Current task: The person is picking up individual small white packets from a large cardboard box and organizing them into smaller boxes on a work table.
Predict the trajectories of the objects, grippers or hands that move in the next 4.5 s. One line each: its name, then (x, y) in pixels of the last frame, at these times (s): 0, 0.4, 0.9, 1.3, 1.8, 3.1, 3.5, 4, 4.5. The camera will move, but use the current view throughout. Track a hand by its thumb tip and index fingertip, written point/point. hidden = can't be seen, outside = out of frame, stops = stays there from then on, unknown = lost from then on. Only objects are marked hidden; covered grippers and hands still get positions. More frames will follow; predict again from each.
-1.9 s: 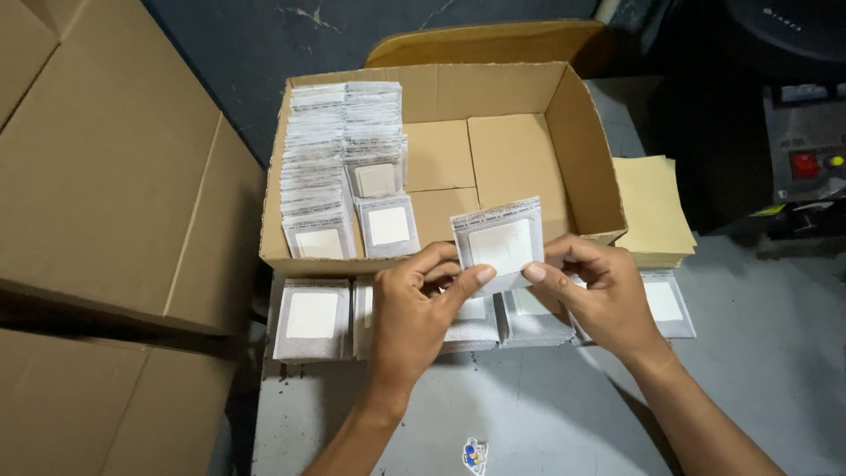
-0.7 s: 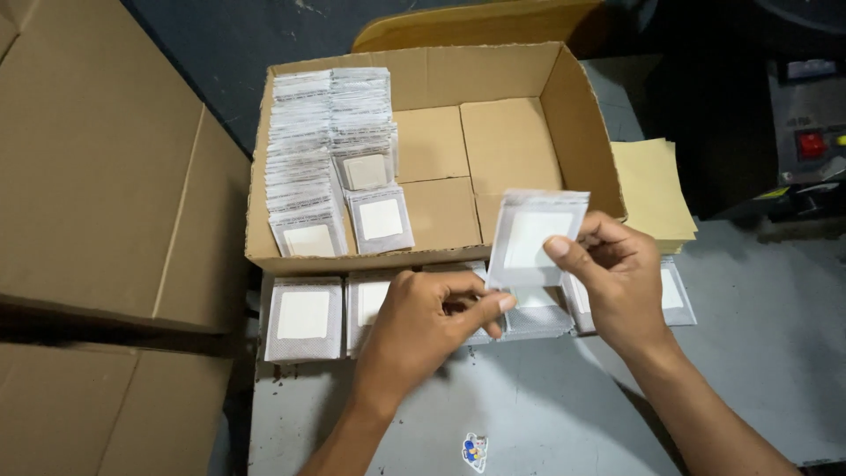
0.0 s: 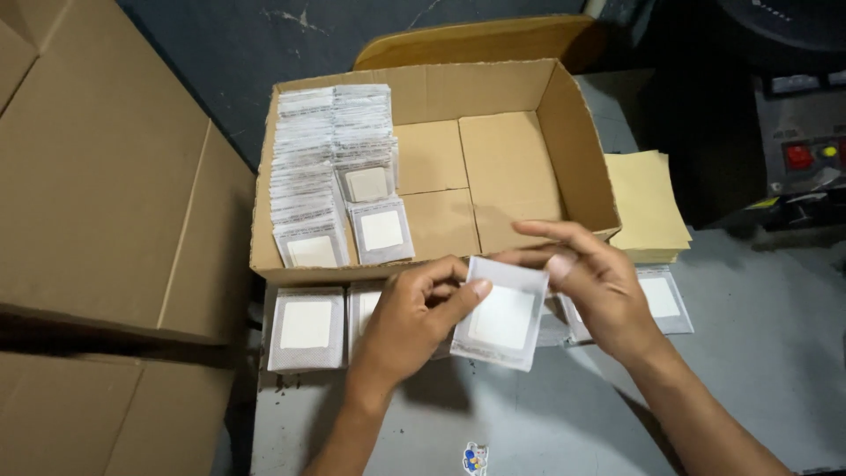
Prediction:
small bunch of white packets: (501, 315) (492, 281) (480, 275) (475, 260) (491, 271) (498, 251) (499, 247) (496, 259) (523, 242)
left hand: (490, 283)/(482, 300) (484, 284)/(468, 293) (486, 294)/(465, 278) (468, 268)/(433, 223) (491, 304)/(464, 245) (482, 302)/(466, 252) (477, 294)/(464, 270) (473, 279)/(469, 289) (466, 276)/(471, 283)
right hand: (549, 264)/(521, 225) (516, 281)/(525, 219) (511, 282)/(502, 277) (506, 294)/(503, 298) (508, 288)/(506, 262) (512, 296)/(524, 221) (515, 279)/(521, 222) (521, 268)/(518, 253) (551, 247)/(553, 238)

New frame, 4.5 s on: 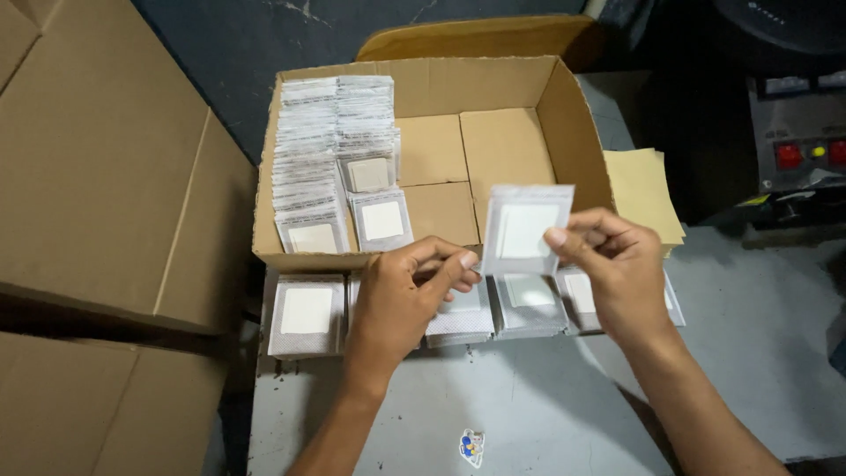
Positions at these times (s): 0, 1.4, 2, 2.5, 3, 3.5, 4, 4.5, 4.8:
small bunch of white packets: (526, 230) (594, 289) (591, 290) stops
left hand: (472, 259)/(477, 266) (536, 323)/(541, 305) (539, 329)/(546, 307) (539, 330)/(547, 310) (540, 328)/(544, 301) (540, 330)/(543, 304) (536, 309)/(544, 278) (479, 268)/(472, 272) (323, 202)/(330, 213)
right hand: (553, 235)/(556, 227) (622, 287)/(625, 270) (619, 290)/(624, 274) (612, 292)/(622, 279) (619, 288)/(627, 276) (627, 287)/(627, 280) (647, 285)/(645, 279) (678, 276)/(662, 281) (561, 236)/(567, 269)

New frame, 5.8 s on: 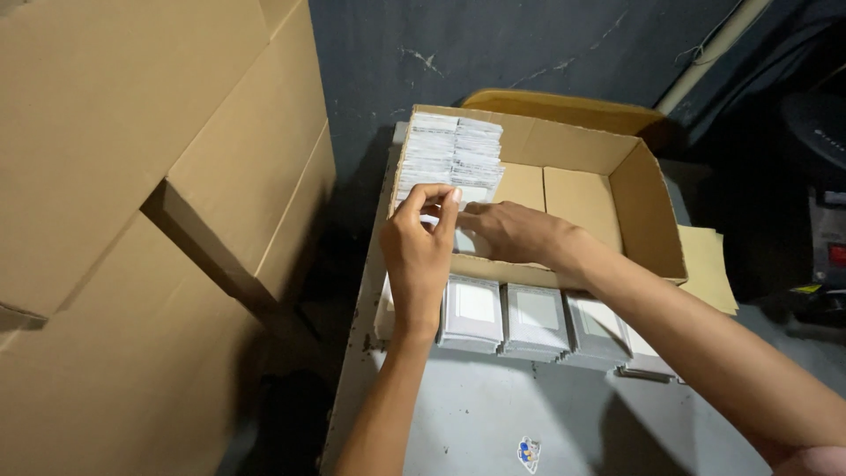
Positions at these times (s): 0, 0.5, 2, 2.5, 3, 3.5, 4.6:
small bunch of white packets: (465, 241) (465, 239) (478, 222) (488, 203) (475, 209) (476, 214) (562, 276)
left hand: (454, 190)/(454, 195) (455, 193)/(456, 197) (460, 192)/(459, 194) (461, 190)/(460, 194) (465, 195)/(464, 199) (463, 197)/(462, 199) (572, 242)/(565, 247)
right hand: (483, 252)/(462, 231) (485, 257)/(468, 227) (481, 223)/(480, 204) (492, 196)/(492, 183) (481, 210)/(481, 191) (496, 209)/(495, 188) (574, 261)/(576, 254)

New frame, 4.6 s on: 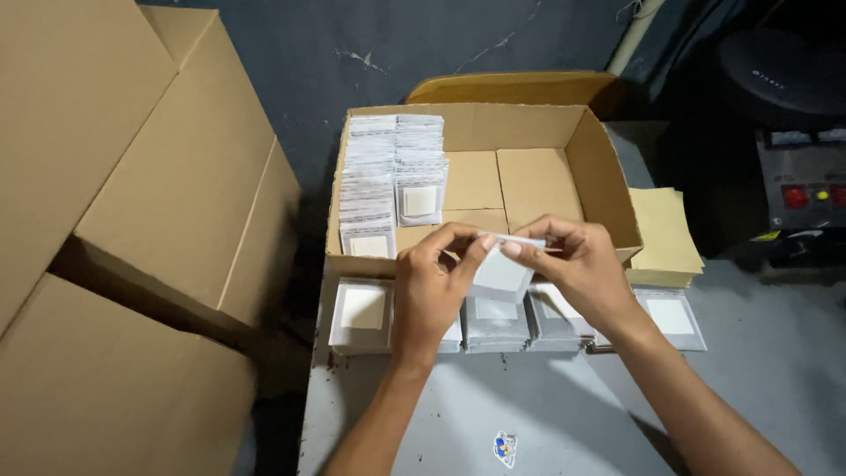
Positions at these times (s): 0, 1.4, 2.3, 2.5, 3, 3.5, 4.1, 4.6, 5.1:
small bunch of white packets: (502, 268) (536, 259) (536, 228) (529, 231) (538, 246) (545, 273) (528, 272) (506, 250) (505, 249)
left hand: (491, 237)/(488, 242) (525, 248)/(510, 237) (530, 258)/(512, 247) (520, 256)/(505, 247) (523, 255)/(513, 252) (517, 258)/(510, 241) (527, 286)/(506, 239) (506, 256)/(470, 208) (510, 272)/(475, 207)
right hand: (504, 254)/(507, 245) (549, 258)/(553, 258) (543, 261)/(549, 236) (544, 254)/(544, 237) (542, 261)/(547, 249) (545, 286)/(558, 277) (543, 254)/(559, 216) (526, 278)/(540, 232) (535, 257)/(555, 222)

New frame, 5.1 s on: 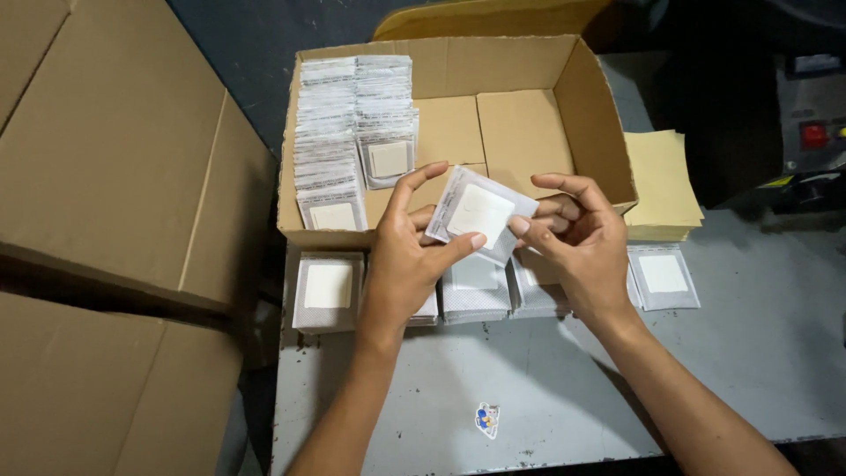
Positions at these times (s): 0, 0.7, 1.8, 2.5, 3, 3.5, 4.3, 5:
small bunch of white packets: (480, 216) (486, 197) (494, 214) (499, 198) (500, 209) (509, 213) (501, 245) (524, 218)
left hand: (484, 244)/(443, 167) (477, 231)/(435, 162) (469, 211)/(469, 208) (489, 225)/(476, 205) (477, 231)/(478, 216) (478, 228)/(473, 225) (477, 220)/(470, 234) (465, 203)/(471, 216)
right hand: (515, 224)/(539, 180) (510, 226)/(533, 177) (497, 246)/(521, 177) (508, 237)/(538, 164) (525, 214)/(522, 202) (510, 228)/(524, 205) (493, 233)/(491, 234) (515, 237)/(534, 222)

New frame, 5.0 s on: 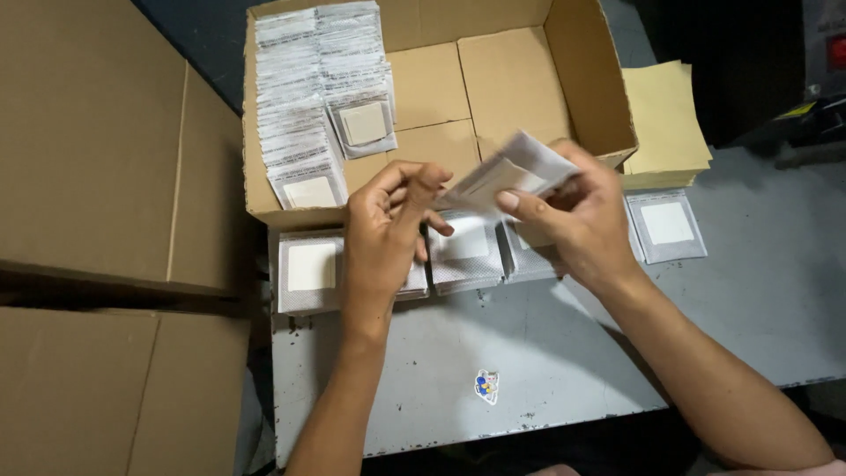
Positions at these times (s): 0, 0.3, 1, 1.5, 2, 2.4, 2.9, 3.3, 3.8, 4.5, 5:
small bunch of white packets: (509, 180) (480, 195) (470, 166) (478, 162) (486, 161) (692, 107) (648, 214) (620, 226) (617, 227) (612, 233) (606, 233)
left hand: (438, 170)/(449, 183) (476, 198)/(469, 216) (483, 206)/(453, 172) (474, 214)/(446, 169) (476, 212)/(457, 172) (474, 209)/(469, 188) (490, 221)/(488, 199) (504, 232)/(499, 209) (512, 235)/(508, 210) stops
right hand: (500, 202)/(521, 183) (488, 203)/(496, 189) (506, 181)/(524, 128) (510, 181)/(530, 122) (506, 176)/(508, 155) (708, 130)/(705, 137) (664, 228)/(685, 208) (653, 234)/(656, 216) (646, 236)/(662, 218) (603, 264)/(619, 235) (581, 286)/(590, 247)

